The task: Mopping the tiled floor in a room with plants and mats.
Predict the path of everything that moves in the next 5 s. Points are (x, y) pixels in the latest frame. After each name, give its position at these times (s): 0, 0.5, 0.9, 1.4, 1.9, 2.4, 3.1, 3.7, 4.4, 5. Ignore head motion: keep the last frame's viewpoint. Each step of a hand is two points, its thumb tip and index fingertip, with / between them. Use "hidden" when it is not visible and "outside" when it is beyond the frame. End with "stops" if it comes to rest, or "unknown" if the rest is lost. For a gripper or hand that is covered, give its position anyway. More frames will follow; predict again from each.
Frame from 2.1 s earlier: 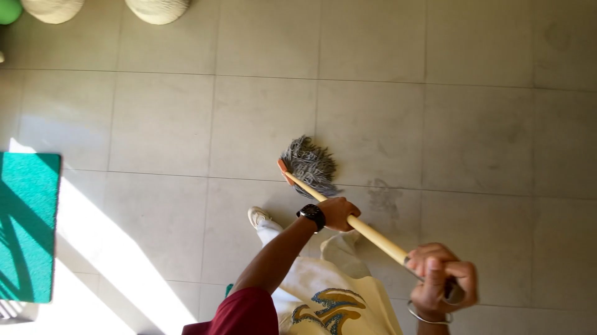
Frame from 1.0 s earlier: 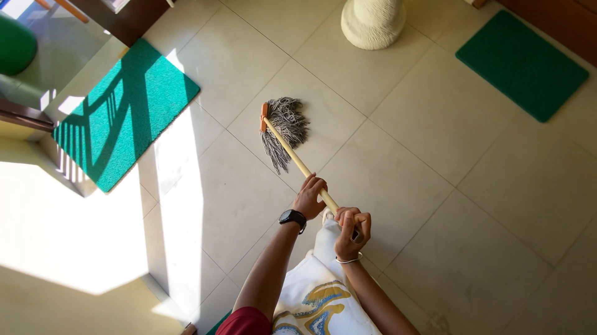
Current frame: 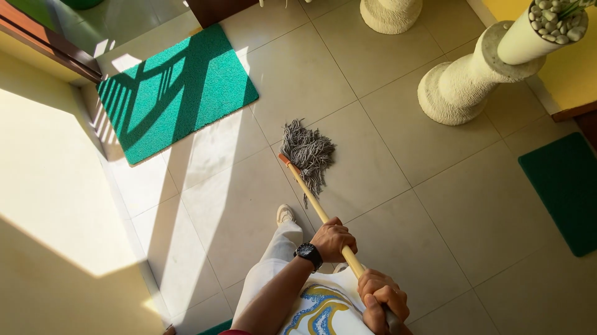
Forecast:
grey string mop with wooden handle: (314, 202) (257, 152) (245, 130) (254, 102) (266, 80) (253, 60) outside outside outside (303, 30)
left hand: (352, 248)/(349, 250) (304, 187)/(303, 187) (294, 177)/(289, 175) (303, 134)/(302, 133) (307, 112)/(307, 112) (276, 111)/(282, 117) (233, 15)/(230, 12) (214, 12)/(204, 9) (235, 48)/(232, 45) (305, 102)/(296, 91)
right hand: (368, 300)/(375, 307) (286, 195)/(294, 200) (261, 184)/(267, 190) (291, 108)/(295, 112) (328, 84)/(330, 91) (295, 69)/(293, 73) outside outside outside outside

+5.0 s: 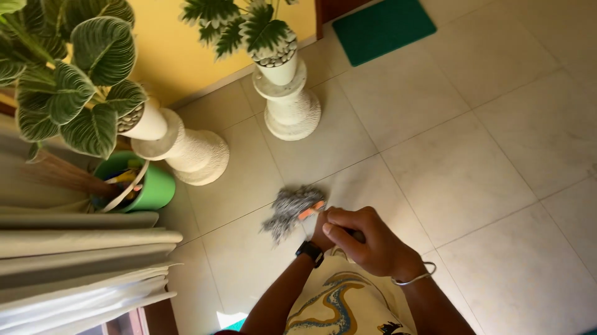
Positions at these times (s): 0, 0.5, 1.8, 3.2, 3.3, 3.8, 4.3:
grey string mop with wooden handle: (313, 209) (397, 184) (183, 248) (342, 263) (365, 258) (410, 255) (337, 296)
left hand: (356, 218)/(342, 227) (408, 192)/(399, 203) (239, 235)/(240, 234) (371, 255)/(371, 256) (394, 252)/(393, 254) (435, 263)/(431, 258) (364, 297)/(360, 298)
right hand: (330, 229)/(341, 249) (429, 186)/(437, 217) (176, 212)/(189, 227) (398, 295)/(417, 304) (424, 297)/(415, 304) (448, 297)/(461, 320) outside

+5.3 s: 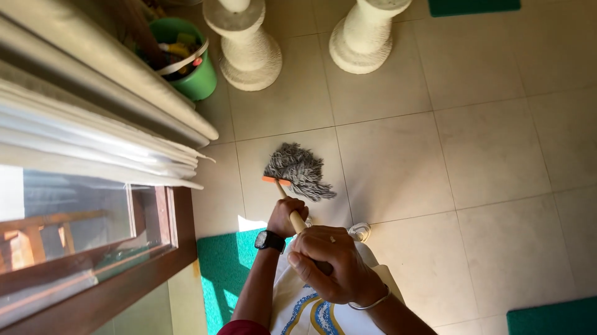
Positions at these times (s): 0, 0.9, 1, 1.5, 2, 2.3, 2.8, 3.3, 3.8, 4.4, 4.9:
grey string mop with wooden handle: (285, 195) (312, 202) (326, 199) (438, 154) (533, 119) (579, 98) outside outside (543, 107) (384, 167) (355, 174)
left hand: (304, 212)/(297, 218) (337, 215)/(327, 227) (348, 213)/(337, 226) (455, 185)/(452, 188) (544, 156)/(542, 159) (583, 134)/(574, 140) (582, 123)/(575, 126) (576, 116)/(566, 119) (553, 133)/(548, 136) (412, 182)/(405, 183) (373, 188)/(368, 187)
right hand: (292, 258)/(305, 268) (386, 242)/(397, 257) (409, 238)/(418, 254) (574, 188)/(578, 194) outside outside outside outside outside (520, 140)/(510, 152) (456, 154)/(452, 171)

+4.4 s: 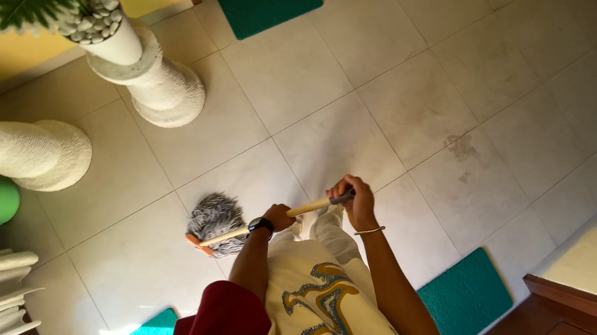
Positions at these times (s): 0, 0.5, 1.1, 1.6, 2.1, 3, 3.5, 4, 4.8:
grey string mop with wooden handle: (243, 232) (208, 258) (207, 304) (186, 316) outside outside outside (187, 247) (245, 146)
left hand: (294, 220)/(291, 220) (254, 245)/(250, 245) (272, 290)/(271, 279) (249, 298)/(247, 292) (172, 334)/(176, 327) outside (176, 317)/(163, 326) (236, 247)/(227, 252) (294, 157)/(283, 159)
right hand: (349, 175)/(343, 193) (288, 216)/(289, 238) (333, 305)/outside (303, 328)/outside outside outside outside outside (297, 114)/(297, 149)

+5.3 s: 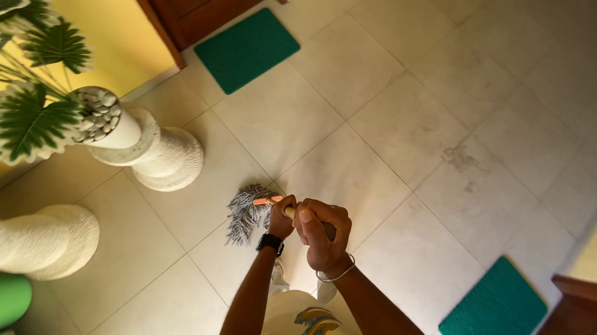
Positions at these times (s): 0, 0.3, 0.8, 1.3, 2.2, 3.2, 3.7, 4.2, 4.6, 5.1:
grey string mop with wooden handle: (271, 201) (289, 198) (265, 237) (217, 285) outside outside (161, 289) (220, 187) (233, 192) (195, 304)
left hand: (301, 205)/(292, 212) (316, 203)/(307, 206) (291, 236)/(291, 234) (246, 264)/(241, 264) (173, 334)/outside (152, 328)/outside (203, 230)/(208, 238) (261, 177)/(256, 184) (273, 184)/(271, 192) (242, 258)/(243, 264)
right hand: (304, 209)/(308, 245) (327, 200)/(332, 223) (328, 260)/(343, 256) (254, 277)/(269, 263) outside outside (155, 272)/(186, 260) (218, 213)/(230, 217) (213, 221)/(213, 226) outside

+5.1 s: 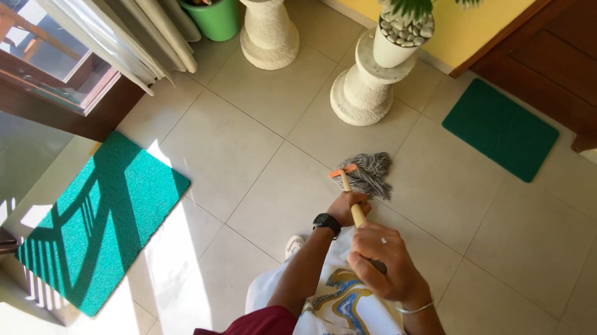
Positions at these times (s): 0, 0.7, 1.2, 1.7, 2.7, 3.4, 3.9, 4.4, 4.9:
grey string mop with wooden handle: (348, 188) (256, 217) (298, 270) outside (522, 313) outside outside (262, 273) (207, 265)
left hand: (367, 207)/(361, 210) (287, 221)/(283, 228) (325, 254)/(318, 268) (391, 313)/(387, 326) (498, 322)/(494, 321) outside outside (303, 276)/(299, 277) (250, 266)/(245, 269)
right hand: (350, 257)/(365, 266) (291, 296)/(301, 306) outside outside outside outside outside outside outside

